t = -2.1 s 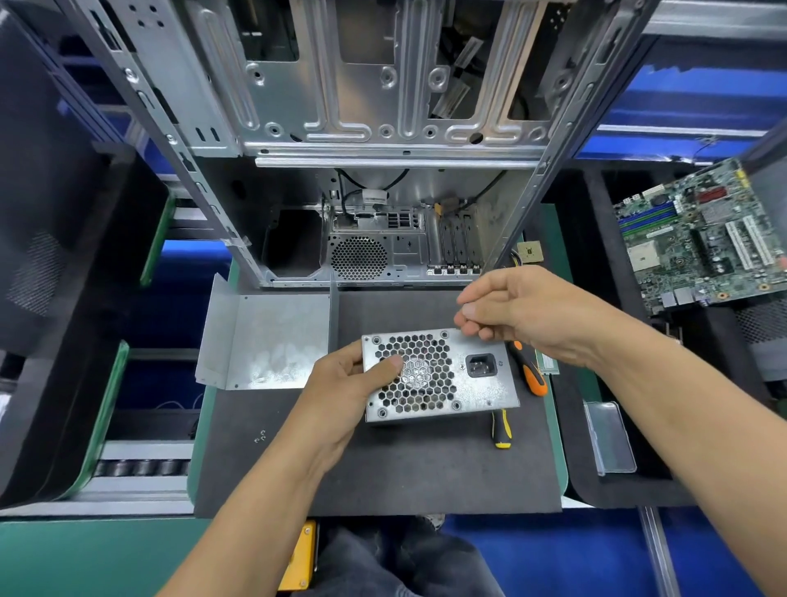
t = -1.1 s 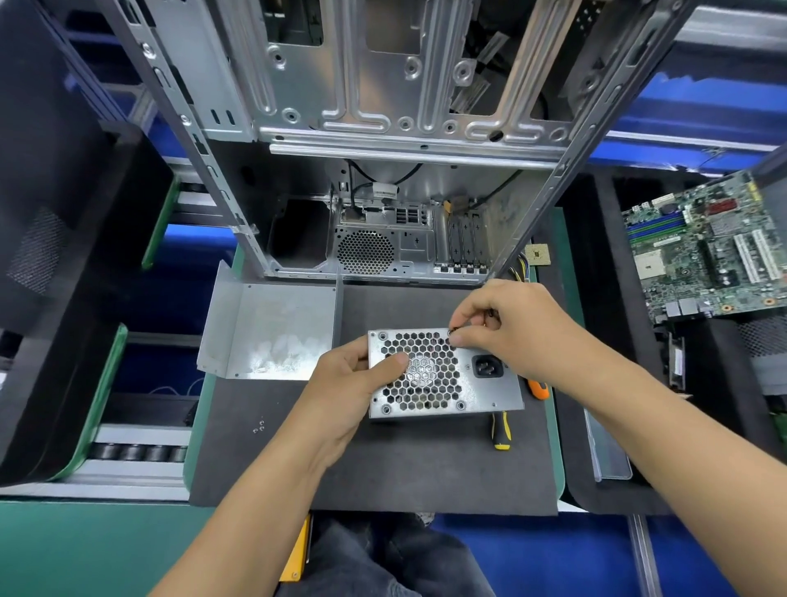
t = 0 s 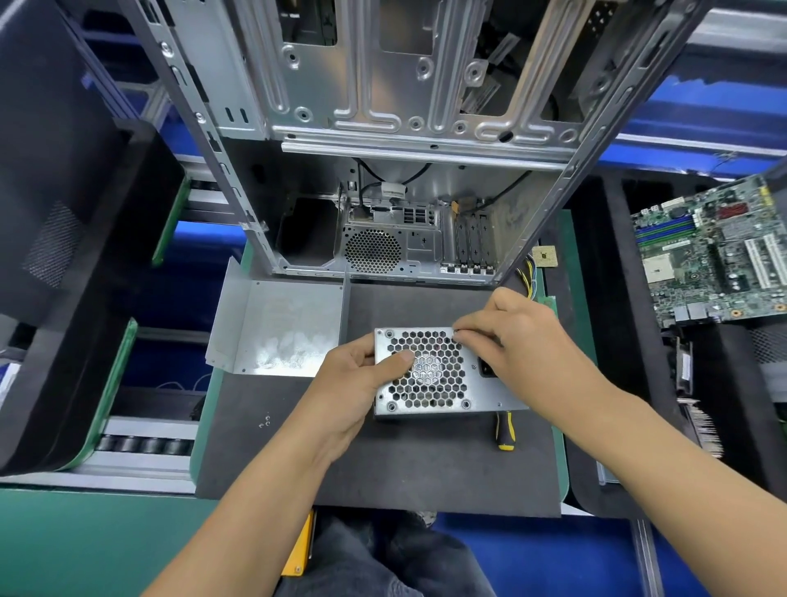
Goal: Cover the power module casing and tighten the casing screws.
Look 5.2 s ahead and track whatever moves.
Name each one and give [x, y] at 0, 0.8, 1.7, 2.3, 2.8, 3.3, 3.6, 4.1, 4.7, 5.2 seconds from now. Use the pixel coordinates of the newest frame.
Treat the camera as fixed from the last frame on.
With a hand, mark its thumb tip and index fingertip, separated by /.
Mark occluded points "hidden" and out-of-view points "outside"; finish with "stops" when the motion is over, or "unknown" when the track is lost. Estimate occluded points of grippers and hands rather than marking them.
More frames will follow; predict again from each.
right hand: [459, 331]/[453, 324] [385, 302]/[402, 325] [397, 291]/[393, 292] [390, 336]/[380, 324] [387, 329]/[381, 332] [393, 327]/[385, 332] [393, 325]/[381, 328] [409, 299]/[398, 304] [448, 306]/[428, 311] [492, 276]/[479, 278]

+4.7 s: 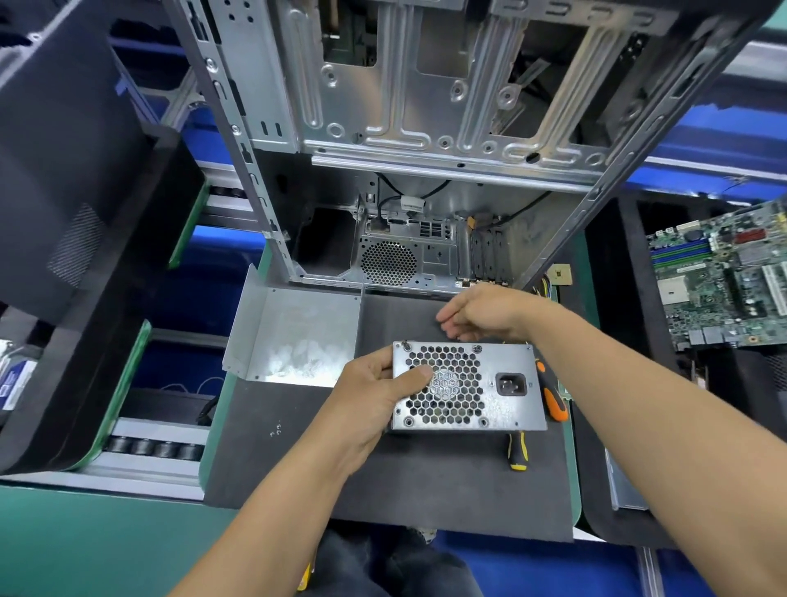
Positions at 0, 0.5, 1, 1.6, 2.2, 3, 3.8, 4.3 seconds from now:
yellow and black screwdriver: [518, 442] [518, 442] [537, 452] [716, 339] [612, 349] [584, 341] [558, 306] [571, 311]
small metal screw: [477, 347] [477, 347] [477, 347] [477, 347] [477, 347] [480, 349] [485, 351] [493, 354]
left hand: [430, 372]/[433, 357] [427, 373]/[427, 354] [433, 375]/[433, 355] [428, 371]/[425, 347] [428, 373]/[429, 354] [425, 373]/[427, 356] [442, 372]/[436, 359] [492, 356]/[463, 371]
right hand: [463, 320]/[443, 325] [509, 293]/[496, 295] [517, 433]/[523, 405] [702, 318]/[654, 326] [557, 330]/[566, 329] [522, 330]/[545, 328] [484, 324]/[581, 228] [523, 303]/[562, 268]

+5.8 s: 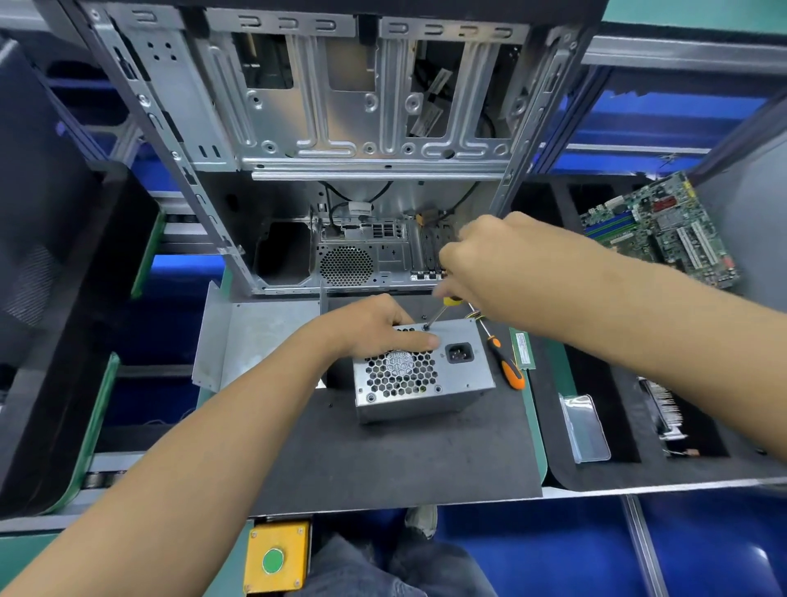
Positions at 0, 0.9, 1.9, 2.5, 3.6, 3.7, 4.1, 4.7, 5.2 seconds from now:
yellow and black screwdriver: [453, 299] [458, 296] [453, 298] [448, 292] [473, 281] [474, 282] [438, 261] [344, 276] [352, 306]
left hand: [441, 341]/[383, 338] [442, 343]/[384, 346] [440, 340]/[385, 342] [440, 342]/[385, 346] [361, 283]/[384, 337] [359, 295]/[372, 319] [321, 279]/[335, 295] [352, 305]/[348, 299] [331, 324]/[329, 316]
right hand: [446, 276]/[458, 272] [446, 282]/[489, 278] [442, 278]/[478, 270] [435, 268]/[475, 265] [471, 281]/[476, 289] [470, 280]/[476, 290] [438, 263]/[456, 302] [350, 316]/[369, 301] [372, 321]/[391, 321]

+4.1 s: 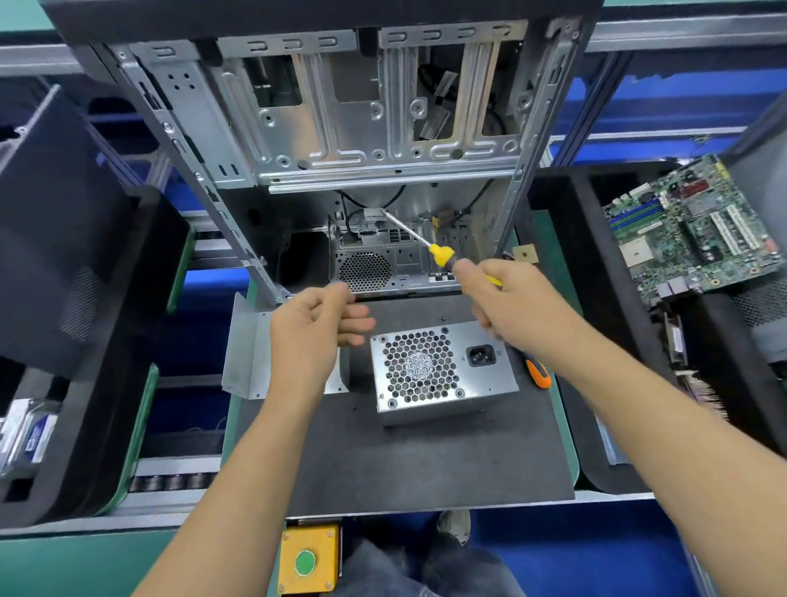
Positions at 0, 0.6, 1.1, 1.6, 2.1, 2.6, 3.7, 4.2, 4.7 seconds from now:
yellow and black screwdriver: [451, 261] [358, 280] [368, 309] [353, 350] [354, 343] [357, 347] [447, 305] [443, 308] [419, 310]
left hand: [338, 285]/[352, 299] [368, 309]/[365, 303] [349, 328]/[347, 321] [388, 349]/[391, 323] [383, 340]/[390, 331] [384, 337]/[391, 329] [382, 336]/[390, 333] stops
right hand: [450, 263]/[471, 300] [366, 319]/[384, 303] [389, 323]/[407, 323] [411, 327]/[391, 329] [408, 325]/[391, 321] [427, 333]/[401, 329] [463, 264]/[476, 297] [456, 269]/[469, 300] [414, 284]/[440, 291]

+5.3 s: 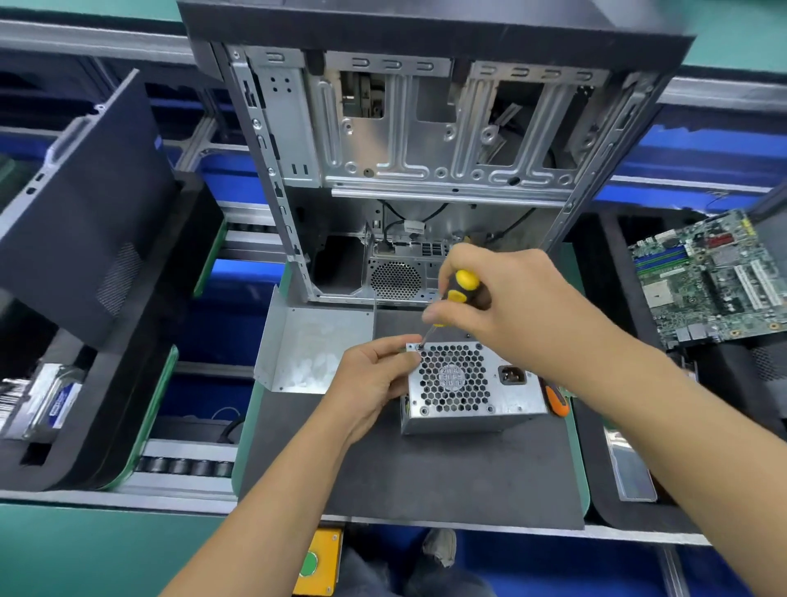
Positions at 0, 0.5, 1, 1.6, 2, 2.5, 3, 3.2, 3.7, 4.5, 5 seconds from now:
yellow and black screwdriver: [449, 305] [436, 291] [457, 318] [436, 308] [441, 303] [443, 305] [443, 304] [439, 298] [425, 310] [432, 314] [433, 310]
right hand: [421, 310]/[449, 293] [407, 273]/[438, 268] [450, 305]/[456, 292] [408, 304]/[438, 279] [413, 275]/[444, 266] [414, 284]/[451, 267] [419, 287]/[446, 270] [439, 290]/[436, 287] [428, 289]/[419, 285] [428, 274]/[432, 273] [425, 284]/[441, 272]

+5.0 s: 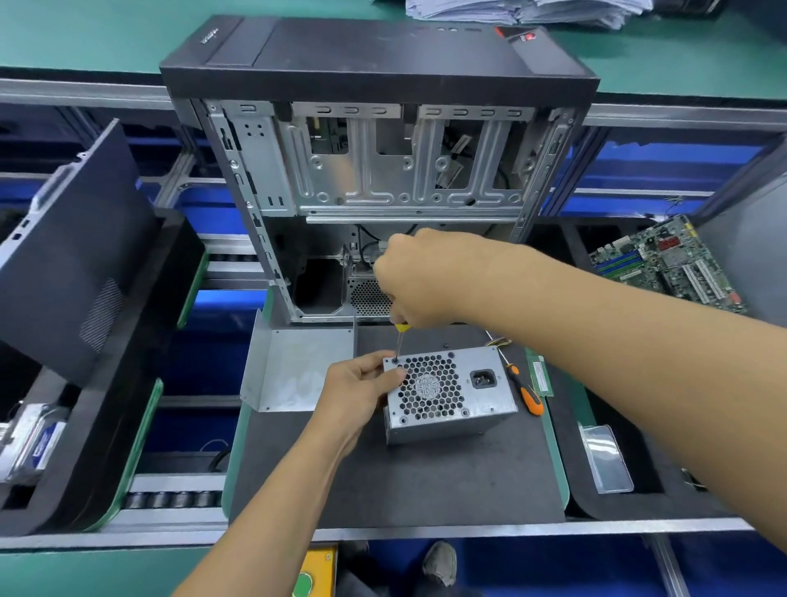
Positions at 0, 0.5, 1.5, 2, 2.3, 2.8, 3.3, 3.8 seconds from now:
yellow and black screwdriver: [402, 324] [395, 337] [394, 324] [399, 320] [399, 325] [480, 261] [500, 340] [440, 354]
small metal screw: [450, 354] [450, 354] [450, 354] [450, 354] [450, 354] [450, 354] [457, 370] [454, 359]
left hand: [403, 372]/[402, 357] [403, 370]/[403, 355] [403, 368]/[400, 353] [403, 367]/[402, 353] [402, 365]/[402, 352] [395, 355]/[401, 357] [397, 369]/[404, 368] [394, 363]/[403, 361]
right hand: [394, 300]/[405, 288] [393, 311]/[396, 302] [397, 291]/[403, 288] [406, 294]/[396, 295] [403, 309]/[405, 302] [482, 250]/[484, 276] [497, 351]/[499, 362] [435, 365]/[449, 337]

